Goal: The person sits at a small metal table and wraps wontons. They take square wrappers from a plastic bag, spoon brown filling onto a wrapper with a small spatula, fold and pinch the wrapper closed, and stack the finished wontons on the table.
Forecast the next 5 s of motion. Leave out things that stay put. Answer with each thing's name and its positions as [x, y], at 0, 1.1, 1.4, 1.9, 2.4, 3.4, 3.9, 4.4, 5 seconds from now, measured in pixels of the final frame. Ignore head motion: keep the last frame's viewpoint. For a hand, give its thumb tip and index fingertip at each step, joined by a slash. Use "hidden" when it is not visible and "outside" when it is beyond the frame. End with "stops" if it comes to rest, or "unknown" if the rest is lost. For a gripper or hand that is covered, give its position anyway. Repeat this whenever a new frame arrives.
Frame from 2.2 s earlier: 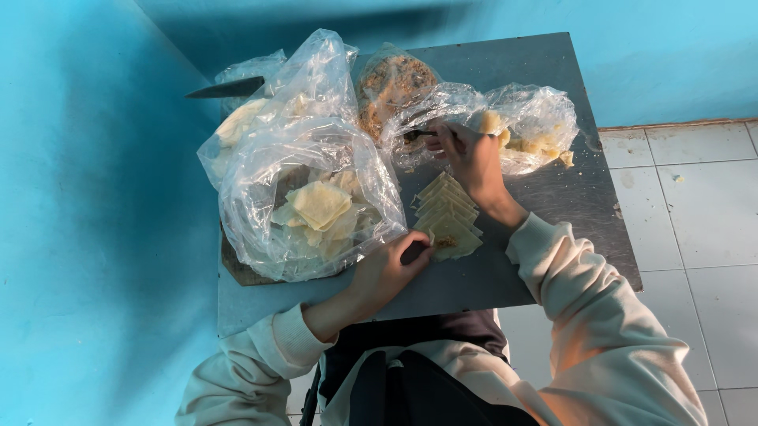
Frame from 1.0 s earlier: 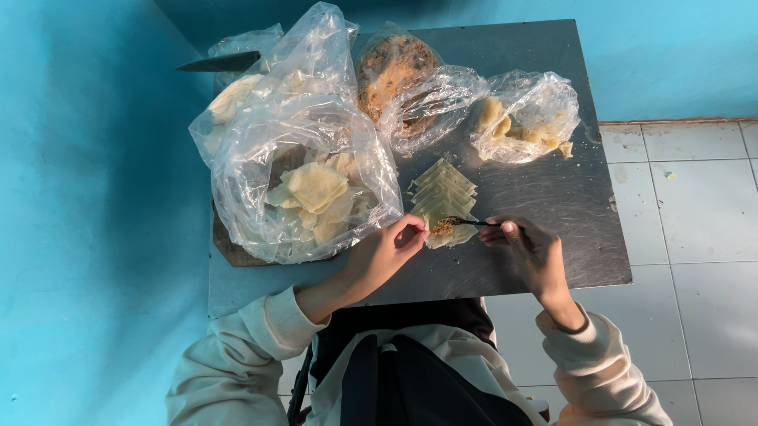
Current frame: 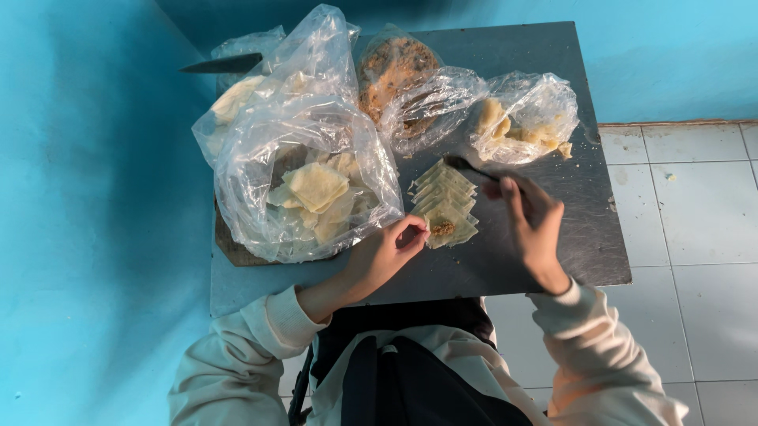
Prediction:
small black spoon: [473, 168] [434, 128] stops
left hand: [427, 238]/[422, 230] [423, 242]/[434, 229] [423, 247]/[436, 232] [423, 251]/[439, 231] [427, 254]/[440, 232] [425, 252]/[439, 231] [425, 254]/[436, 231] [438, 253]/[436, 231] [435, 238]/[435, 229]
right hand: [506, 182]/[497, 172] [477, 239]/[486, 223] [473, 235]/[478, 225] [454, 238]/[457, 224] [457, 241]/[457, 226] [456, 241]/[453, 227] [476, 263]/[450, 241] [469, 251]/[457, 229] [458, 238]/[454, 226]

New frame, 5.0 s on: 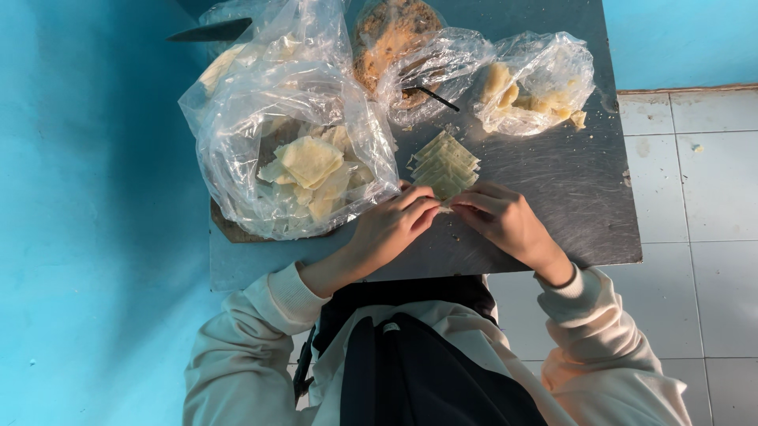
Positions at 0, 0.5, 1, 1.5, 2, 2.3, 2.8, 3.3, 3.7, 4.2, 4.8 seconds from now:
left hand: [436, 214]/[435, 205] [434, 213]/[432, 201] [432, 220]/[435, 205] [416, 215]/[432, 197] [415, 211]/[435, 194] [433, 206]/[432, 197] [436, 205]/[432, 197] [435, 204]/[434, 195] [440, 202]/[437, 188] [445, 197]/[434, 184] [441, 204]/[440, 188]
right hand: [459, 214]/[455, 201] [460, 212]/[453, 202] [461, 224]/[451, 204] [454, 215]/[452, 199] [465, 205]/[453, 191] [459, 200]/[456, 188] [460, 214]/[454, 196] [463, 211]/[455, 191] [461, 205]/[456, 191] [467, 199]/[454, 186] [463, 204]/[453, 184]

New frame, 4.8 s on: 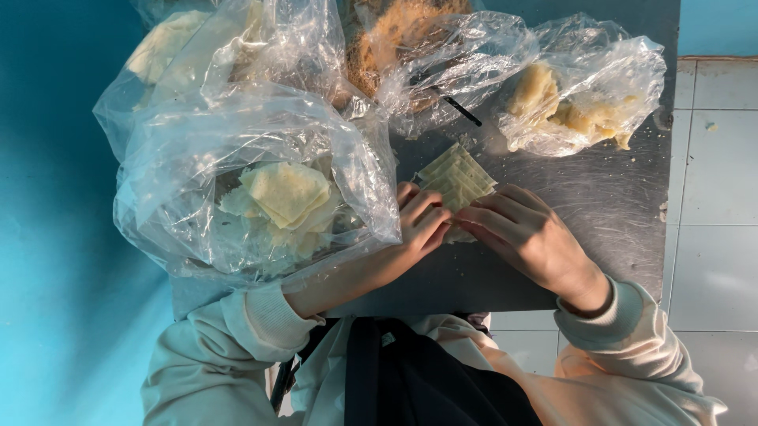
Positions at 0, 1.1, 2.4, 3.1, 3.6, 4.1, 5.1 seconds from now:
pale square wonton wrapper: [454, 215] [456, 207] [452, 202] [457, 200] [457, 185] [458, 172] [511, 296]
left hand: [444, 229]/[445, 214] [444, 219]/[449, 203] [441, 215]/[446, 193] [439, 208]/[442, 185] [437, 205]/[439, 185] [439, 203]/[432, 169] [451, 210]/[450, 184]
right hand: [471, 236]/[462, 214] [469, 225]/[464, 204] [471, 221]/[464, 196] [476, 214]/[469, 184] [475, 188]/[473, 171] [478, 182]/[470, 161] [521, 281]/[509, 269]

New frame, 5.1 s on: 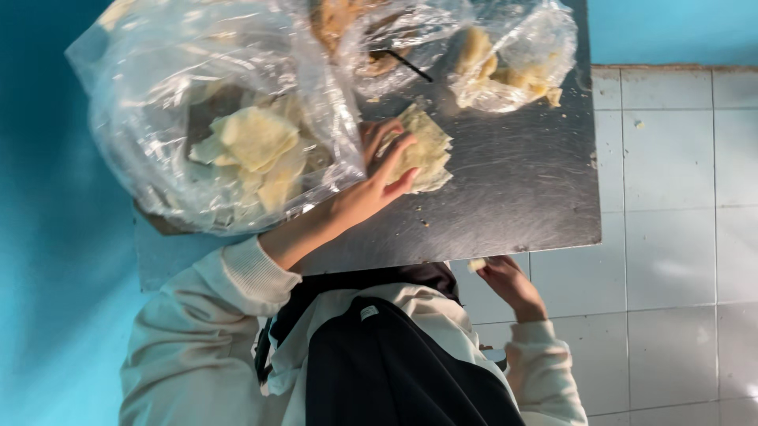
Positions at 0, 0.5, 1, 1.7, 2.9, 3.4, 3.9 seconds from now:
small black spoon: [405, 63] [405, 63] [405, 63] [405, 63] [394, 54] [389, 52] hidden
left hand: [414, 170]/[410, 140] [401, 170]/[406, 144] [384, 203]/[395, 183] [369, 185]/[385, 161] [385, 205]/[398, 186] [389, 211]/[398, 190] [381, 218]/[398, 196]
right hand: [484, 248]/[474, 240] [454, 192]/[446, 176] [499, 321]/[488, 317] [444, 182]/[437, 159] [409, 94]/[407, 47] [394, 65]/[396, 52] [381, 81]/[379, 61]

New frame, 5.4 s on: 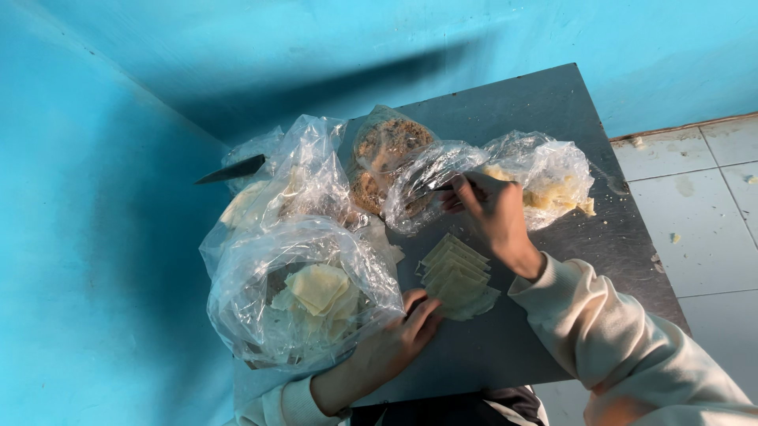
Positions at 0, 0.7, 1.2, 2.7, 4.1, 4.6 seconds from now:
small black spoon: [438, 189] [491, 284] [487, 291] [487, 317] hidden hidden
left hand: [439, 324]/[434, 303] [437, 316]/[424, 307] [439, 314]/[435, 305] [445, 319]/[441, 305] [443, 319]/[445, 308] [443, 324]/[446, 314]
right hand: [456, 180]/[446, 184] [531, 275]/[515, 277] [524, 301]/[513, 290] [499, 353]/[509, 341] [453, 191]/[446, 170] [446, 174]/[447, 170]

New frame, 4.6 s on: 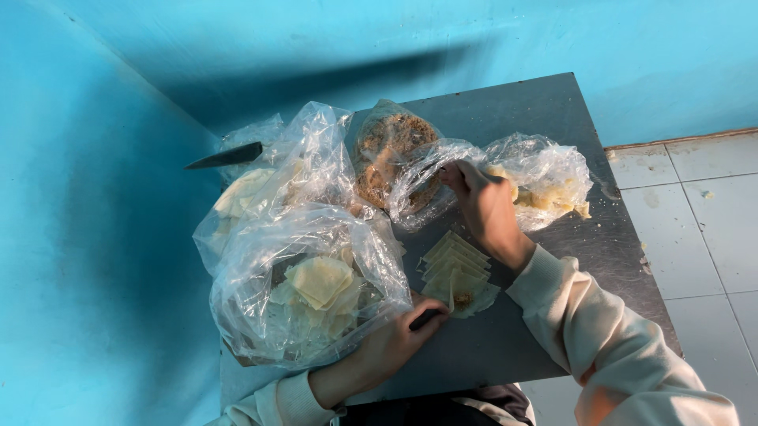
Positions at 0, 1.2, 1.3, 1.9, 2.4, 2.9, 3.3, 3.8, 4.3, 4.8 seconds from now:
small black spoon: hidden [494, 298] [490, 300] [492, 305] [495, 313] [486, 319] [495, 255] [462, 225] [432, 198] [432, 198]
right hand: [450, 173]/[450, 169] [530, 308]/[523, 300] [523, 317]/[519, 307] [516, 335]/[519, 317] [523, 345]/[530, 330] [508, 350]/[515, 334] [527, 286]/[528, 276] [424, 218]/[429, 191] [436, 246]/[436, 218] [508, 273]/[506, 258]

